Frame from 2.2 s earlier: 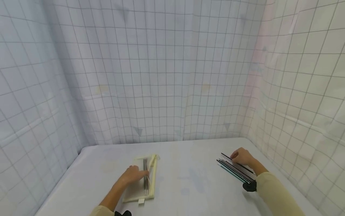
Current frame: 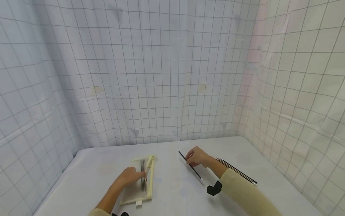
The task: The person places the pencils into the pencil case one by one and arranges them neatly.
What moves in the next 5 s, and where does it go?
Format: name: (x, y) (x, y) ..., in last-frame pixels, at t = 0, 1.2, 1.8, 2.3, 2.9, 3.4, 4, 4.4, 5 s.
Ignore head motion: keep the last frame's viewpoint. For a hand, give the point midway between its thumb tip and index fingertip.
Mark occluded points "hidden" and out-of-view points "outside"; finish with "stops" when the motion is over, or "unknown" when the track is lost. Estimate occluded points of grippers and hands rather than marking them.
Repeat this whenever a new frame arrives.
black pencil: (191, 167) (170, 176) (157, 178) (151, 178) (144, 177) hidden hidden hidden hidden
right hand: (180, 161) (159, 170) (148, 170) unknown

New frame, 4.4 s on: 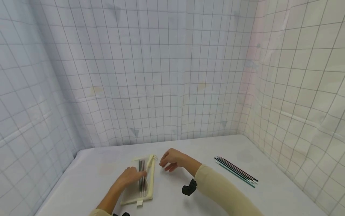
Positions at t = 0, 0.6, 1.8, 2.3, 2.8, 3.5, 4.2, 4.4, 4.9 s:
black pencil: hidden hidden hidden (239, 169) (239, 169) (244, 169) (230, 164) (222, 166) (203, 168)
right hand: (155, 163) (171, 159) (201, 154) (218, 156) (226, 163) (227, 163) (215, 159) (208, 158) (190, 159)

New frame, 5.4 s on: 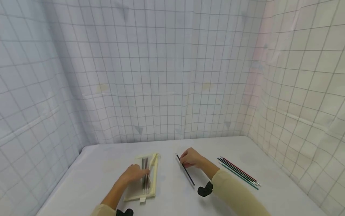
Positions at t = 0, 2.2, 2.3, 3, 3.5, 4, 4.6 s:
black pencil: (186, 171) (147, 175) hidden hidden hidden hidden hidden
right hand: (174, 161) (146, 165) (147, 165) (154, 162) (164, 160) (174, 157) (189, 154)

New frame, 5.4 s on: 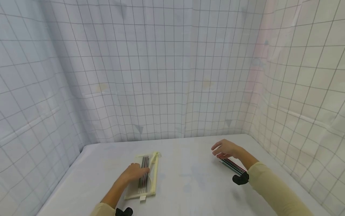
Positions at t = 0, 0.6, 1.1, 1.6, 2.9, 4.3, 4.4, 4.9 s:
red pencil: (237, 166) (237, 166) (237, 166) (241, 168) (230, 160) (177, 171) (175, 171) (160, 174)
right hand: (207, 152) (219, 152) (228, 157) (228, 162) (217, 156) (169, 163) (166, 164) (152, 169)

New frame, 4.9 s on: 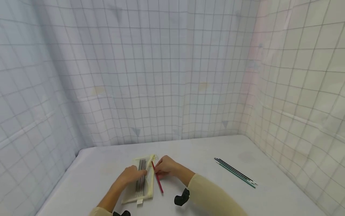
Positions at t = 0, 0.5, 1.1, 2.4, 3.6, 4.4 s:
red pencil: (157, 177) (146, 179) (144, 179) (145, 176) stops
right hand: (149, 171) (141, 170) (142, 169) (166, 161) (196, 153) (220, 161)

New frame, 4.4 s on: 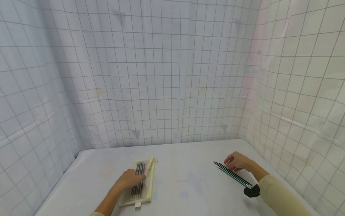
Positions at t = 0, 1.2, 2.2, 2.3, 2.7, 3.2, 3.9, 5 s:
black pencil: (237, 174) (240, 175) (224, 165) (220, 165) (208, 164) (188, 167) (165, 176) hidden
right hand: (220, 165) (222, 166) (208, 158) (205, 157) (194, 156) (177, 158) (154, 167) unknown

